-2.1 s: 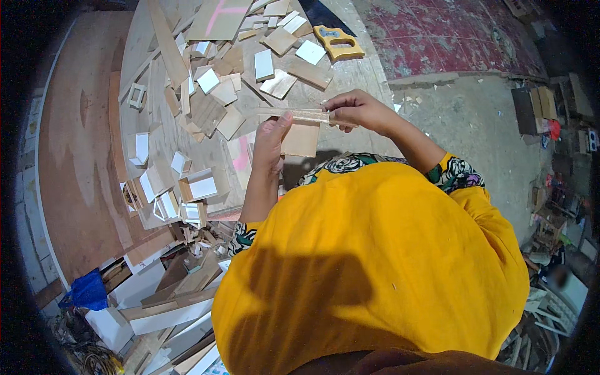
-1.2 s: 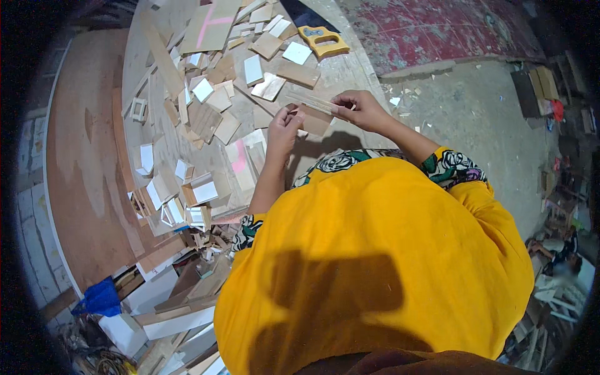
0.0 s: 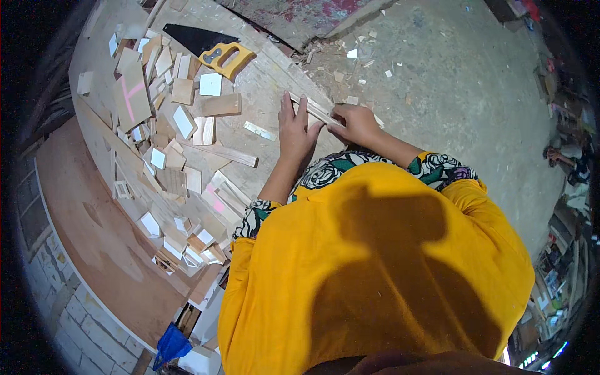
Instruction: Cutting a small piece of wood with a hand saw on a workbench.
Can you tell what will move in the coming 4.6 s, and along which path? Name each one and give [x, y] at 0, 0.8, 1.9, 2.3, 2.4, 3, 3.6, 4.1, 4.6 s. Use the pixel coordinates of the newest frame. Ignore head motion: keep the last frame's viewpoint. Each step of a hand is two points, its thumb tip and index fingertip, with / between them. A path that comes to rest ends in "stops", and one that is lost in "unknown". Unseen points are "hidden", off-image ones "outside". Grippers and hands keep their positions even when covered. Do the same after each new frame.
hand saw with yellow handle: [208, 47] [208, 47] [205, 46] [214, 46] [269, 39] [353, 140] stops
narrow wooden strip: [316, 112] [320, 111] [326, 119] [325, 119] [328, 119] [324, 117] hidden hidden hidden
left hand: [321, 124]/[303, 97] [323, 120]/[298, 93] [329, 124]/[307, 104] [327, 123]/[302, 101] [327, 119]/[299, 94] [320, 113]/[294, 88] stops
right hand: [331, 127]/[336, 118] [330, 126]/[334, 118] [246, 74]/[244, 69] [252, 67]/[246, 58] [311, 64]/[306, 54] [377, 174]/[382, 174] [368, 187]/[376, 183] [367, 187]/[376, 184] [368, 181]/[376, 179]

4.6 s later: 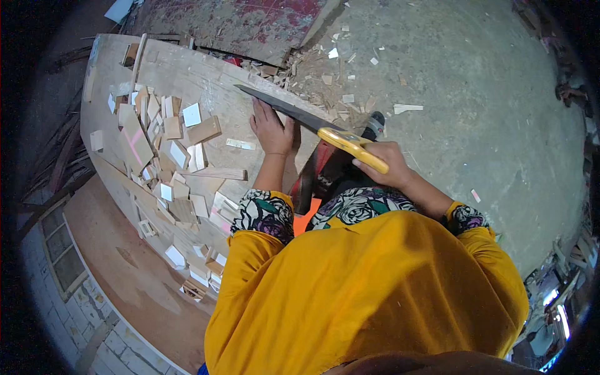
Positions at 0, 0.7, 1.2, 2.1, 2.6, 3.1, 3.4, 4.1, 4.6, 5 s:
hand saw with yellow handle: [313, 124] [318, 114] [323, 118] [342, 115] [327, 138] [321, 138] [309, 129] [345, 115] [342, 116] [311, 125]
square plywood piece with one white face: hidden hidden [276, 112] [289, 119] [291, 117] [288, 110] [288, 108] [287, 119] [283, 122] [284, 145]
narrow wooden strip: hidden [291, 111] [249, 109] [225, 146] stops
left hand: [293, 116]/[261, 99] [288, 115]/[260, 96] [270, 114]/[258, 103] [307, 143]/[293, 130] [302, 124]/[280, 107] [294, 124]/[281, 111] [291, 126]/[277, 113] [272, 139]/[252, 122] [290, 142]/[265, 129] [292, 164]/[267, 152]
right hand: [355, 165]/[365, 160] [360, 152]/[366, 148] [364, 153]/[369, 149] [379, 151]/[383, 150] [366, 175]/[375, 170] [354, 180]/[362, 173] [342, 171]/[353, 165] [384, 154]/[387, 150] [382, 154]/[385, 151] [360, 154]/[366, 152]

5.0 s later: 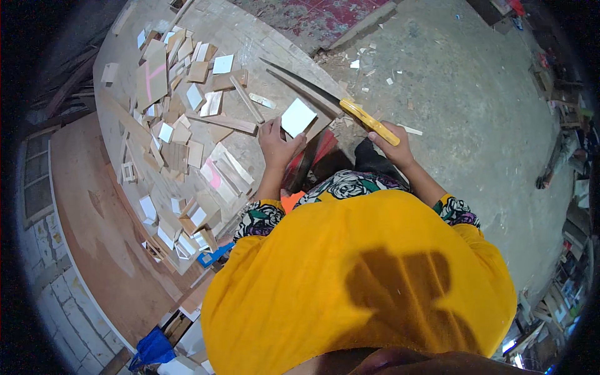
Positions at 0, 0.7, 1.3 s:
hand saw with yellow handle: [334, 99] [284, 83] [279, 70]
square plywood piece with one white face: [298, 117] [271, 150] [256, 158]
left hand: [301, 136]/[282, 118] [281, 166]/[256, 157] [253, 178]/[260, 163]
right hand: [370, 135]/[375, 136] [318, 122]/[316, 115] [256, 110]/[269, 100]

